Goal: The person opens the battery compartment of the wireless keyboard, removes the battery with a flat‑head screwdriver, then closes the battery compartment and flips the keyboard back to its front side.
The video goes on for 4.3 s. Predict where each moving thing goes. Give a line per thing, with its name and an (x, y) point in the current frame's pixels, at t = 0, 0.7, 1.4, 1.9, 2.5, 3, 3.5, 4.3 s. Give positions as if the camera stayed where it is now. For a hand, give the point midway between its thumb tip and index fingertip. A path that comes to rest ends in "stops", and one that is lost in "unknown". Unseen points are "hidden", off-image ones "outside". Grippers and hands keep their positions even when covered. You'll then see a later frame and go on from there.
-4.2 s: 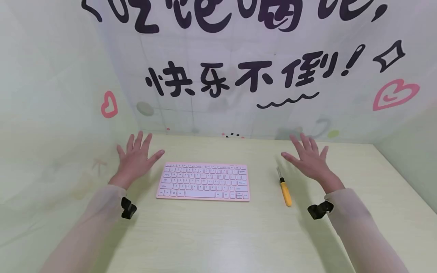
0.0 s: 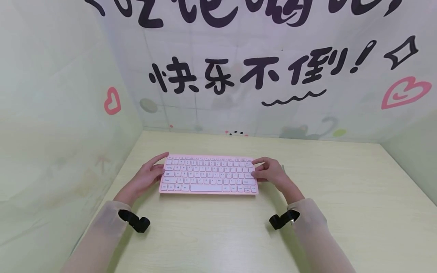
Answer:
pink wireless keyboard: (209, 174) (212, 172) (214, 169) (213, 167) (209, 161) (206, 158) (204, 155) (199, 155)
left hand: (165, 161) (168, 158) (170, 154) (168, 148) (162, 139) (160, 133) (157, 129) (156, 130)
right hand: (253, 170) (256, 167) (258, 167) (256, 167) (253, 164) (250, 164) (245, 164) (217, 180)

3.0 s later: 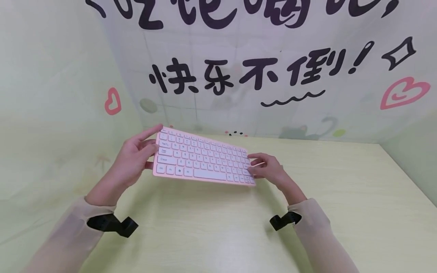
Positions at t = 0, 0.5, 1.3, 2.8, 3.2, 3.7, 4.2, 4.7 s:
pink wireless keyboard: (206, 158) (203, 155) (199, 155) (202, 151) (202, 146) (207, 139) (212, 133) (222, 136)
left hand: (160, 133) (156, 129) (156, 130) (165, 129) (176, 127) (191, 119) (206, 110) (216, 103)
right hand: (249, 164) (244, 164) (216, 179) (210, 175) (218, 169) (226, 162) (231, 159) (234, 157)

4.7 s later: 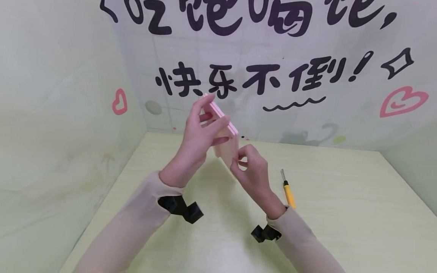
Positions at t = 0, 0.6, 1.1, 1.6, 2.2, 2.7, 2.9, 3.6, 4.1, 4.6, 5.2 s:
pink wireless keyboard: (225, 136) (236, 136) (239, 131) (241, 128) (243, 125) (247, 124) (248, 124) (247, 127) (245, 128) (239, 132) (230, 149)
small pink battery cover: hidden hidden hidden hidden (236, 89) (246, 84) (249, 84) (254, 89) (254, 90) (252, 95) (257, 118)
left hand: (221, 105) (232, 106) (233, 116) (221, 140) (213, 158) (212, 160) (211, 158) (202, 157) (197, 157) (188, 156) (178, 156)
right hand: (237, 158) (244, 156) (247, 150) (251, 146) (255, 142) (259, 139) (261, 140) (263, 140) (261, 141) (263, 140) (281, 139)

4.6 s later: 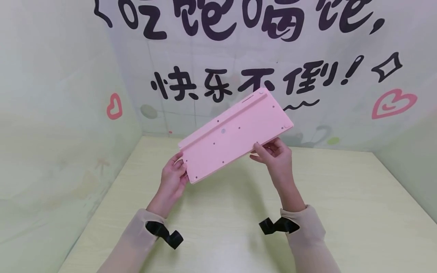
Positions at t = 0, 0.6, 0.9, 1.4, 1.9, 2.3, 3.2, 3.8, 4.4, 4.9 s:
pink wireless keyboard: (235, 135) (226, 152) (224, 158) (219, 169) (217, 180) (219, 184) (220, 187) stops
small pink battery cover: (247, 99) (252, 121) (253, 130) (250, 150) (247, 164) (248, 168) (248, 171) stops
left hand: (185, 159) (174, 160) (173, 161) (173, 165) (175, 170) (179, 178) (180, 184) (181, 186) (182, 185) (192, 174)
right hand: (258, 143) (276, 141) (274, 149) (266, 164) (260, 180) (261, 183) (260, 187) stops

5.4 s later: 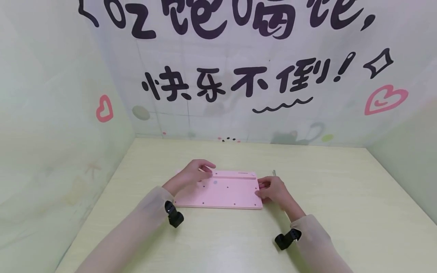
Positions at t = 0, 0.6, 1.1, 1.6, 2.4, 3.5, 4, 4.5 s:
left hand: (214, 172) (235, 170) (243, 175) stops

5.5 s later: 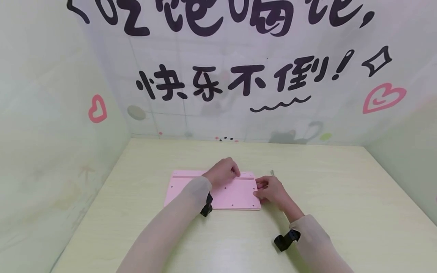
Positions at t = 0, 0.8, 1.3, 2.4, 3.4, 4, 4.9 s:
small pink battery cover: (241, 174) (241, 172) (237, 166) (230, 165) stops
left hand: (238, 176) (239, 172) (235, 164) (227, 164) (227, 164) (227, 172) (225, 174)

